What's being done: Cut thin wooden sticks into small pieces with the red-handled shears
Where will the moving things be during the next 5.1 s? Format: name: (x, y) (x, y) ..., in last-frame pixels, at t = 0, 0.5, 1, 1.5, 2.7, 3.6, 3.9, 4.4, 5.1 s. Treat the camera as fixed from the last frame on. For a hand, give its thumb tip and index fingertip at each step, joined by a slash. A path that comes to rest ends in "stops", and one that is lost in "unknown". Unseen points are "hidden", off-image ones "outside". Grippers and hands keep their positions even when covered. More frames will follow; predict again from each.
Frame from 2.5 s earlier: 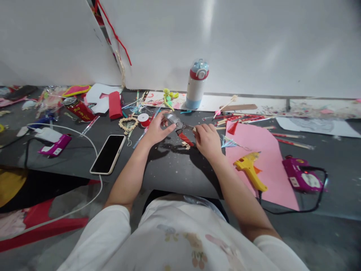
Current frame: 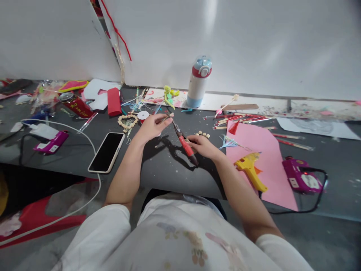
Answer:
red-handled shears: (181, 138) (181, 138) (180, 137) (181, 138) (178, 137) (178, 132) (183, 128) (182, 125) (186, 124)
thin wooden stick: (165, 118) (163, 119) (163, 119) (162, 119) (161, 118) (161, 113) (155, 104) (158, 106) (162, 107)
left hand: (172, 119)/(172, 119) (168, 120)/(173, 117) (167, 119)/(171, 118) (167, 119)/(172, 118) (170, 121)/(170, 119) (166, 117)/(162, 112) (180, 125)/(176, 122) (191, 136)/(188, 128) (173, 122)/(173, 121)
right hand: (185, 142)/(191, 147) (185, 143)/(189, 147) (186, 143)/(191, 147) (185, 143)/(190, 148) (178, 154)/(186, 149) (180, 148)/(185, 149) (179, 141)/(183, 144) (179, 143)/(181, 143) (184, 139)/(189, 138)

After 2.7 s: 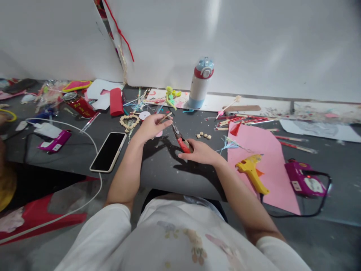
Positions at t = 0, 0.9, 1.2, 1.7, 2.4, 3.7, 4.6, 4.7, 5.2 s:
red-handled shears: (179, 138) (180, 133) (184, 129) (184, 125) (187, 125) (181, 134) (209, 117) (205, 119) (185, 128)
thin wooden stick: (162, 119) (163, 114) (157, 105) (159, 107) (164, 108) (155, 121) (186, 87) (182, 92) (160, 110)
left hand: (172, 122)/(172, 120) (168, 117)/(164, 113) (181, 126)/(177, 122) (192, 137)/(190, 129) (174, 123)/(175, 122) (166, 116)/(167, 113) (185, 126)/(187, 127) (186, 127)/(187, 127) (192, 131)/(190, 127)
right hand: (179, 154)/(187, 150) (181, 148)/(186, 150) (180, 142)/(184, 144) (180, 144)/(182, 143) (185, 140)/(190, 139) (182, 147)/(190, 146) (202, 124)/(199, 130) (199, 126)/(197, 133) (182, 142)/(184, 144)

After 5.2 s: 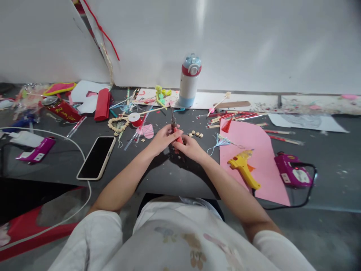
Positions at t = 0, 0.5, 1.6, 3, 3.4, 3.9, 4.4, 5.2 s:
red-handled shears: (175, 129) (176, 129) (180, 127) (171, 137) (171, 136) (176, 127) (175, 127) (173, 132)
thin wooden stick: (148, 111) (150, 110) (150, 110) (143, 123) (144, 122) (148, 110) (148, 112) (153, 116)
left hand: (182, 131)/(180, 127) (183, 135)/(181, 129) (171, 125)/(169, 121) (154, 119)/(158, 120) (155, 120)/(158, 115) (181, 133)/(181, 130) (183, 138)/(181, 133) (158, 119)/(157, 113)
right hand: (173, 143)/(176, 144) (172, 148)/(174, 148) (177, 142)/(180, 141) (172, 153)/(181, 149) (171, 151)/(179, 151) (173, 143)/(175, 146) (172, 143)/(175, 147) (174, 147)/(183, 144)

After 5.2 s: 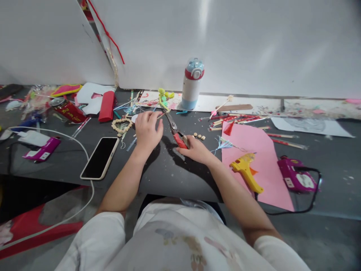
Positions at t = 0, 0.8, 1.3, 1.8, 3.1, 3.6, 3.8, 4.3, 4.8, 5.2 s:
thin wooden stick: (157, 118) (151, 124) (155, 114) (153, 112) (158, 117) (151, 122) (151, 122) (160, 115) (152, 114) (152, 116)
left hand: (161, 121)/(161, 115) (160, 119)/(163, 118) (169, 123)/(167, 120) (186, 138)/(186, 135) (161, 120)/(161, 115) (158, 119)/(159, 117) (158, 119)/(160, 117) (164, 121)/(163, 116) (187, 138)/(186, 134) (186, 142)/(184, 138)
right hand: (177, 149)/(185, 146) (176, 152)/(185, 147) (177, 143)/(182, 145) (175, 144)/(177, 146) (175, 149)/(183, 145) (174, 152)/(181, 147) (173, 153)/(182, 148) (174, 147)/(181, 147) (174, 146)/(174, 146) (171, 151)/(169, 138)

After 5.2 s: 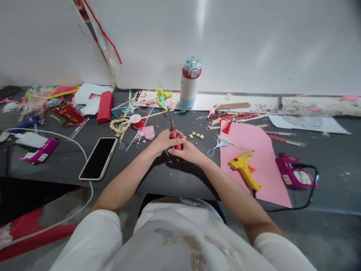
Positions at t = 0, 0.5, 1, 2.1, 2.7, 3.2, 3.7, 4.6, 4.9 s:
thin wooden stick: (149, 116) (150, 112) (149, 114) (158, 115) (148, 124) (151, 121) (150, 125) (149, 119) (149, 117)
left hand: (184, 141)/(183, 137) (187, 144)/(184, 134) (186, 142)/(182, 139) (160, 122)/(160, 117) (157, 119)/(159, 118) (156, 120)/(159, 121) (158, 120)/(160, 118) (182, 138)/(183, 135) (182, 139)/(182, 137)
right hand: (169, 150)/(167, 137) (172, 150)/(171, 148) (173, 151)/(171, 148) (176, 146)/(184, 144) (173, 151)/(181, 146) (172, 153)/(181, 147) (172, 150)/(182, 149) unknown

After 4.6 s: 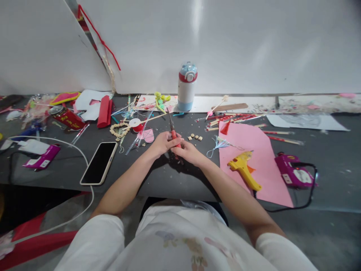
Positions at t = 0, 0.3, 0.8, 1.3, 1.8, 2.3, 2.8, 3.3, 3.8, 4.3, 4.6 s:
thin wooden stick: (148, 123) (148, 121) (152, 120) (146, 130) (147, 128) (156, 119) (152, 118) (152, 118) (154, 117) (154, 123) (150, 128)
left hand: (181, 141)/(181, 138) (181, 142)/(181, 139) (165, 126)/(167, 126) (156, 123)/(158, 121) (155, 123)/(158, 123) (163, 127)/(163, 124) (181, 138)/(181, 135) (181, 139)/(179, 138) (174, 131)/(174, 128) (157, 124)/(158, 121) (157, 123)/(160, 121)

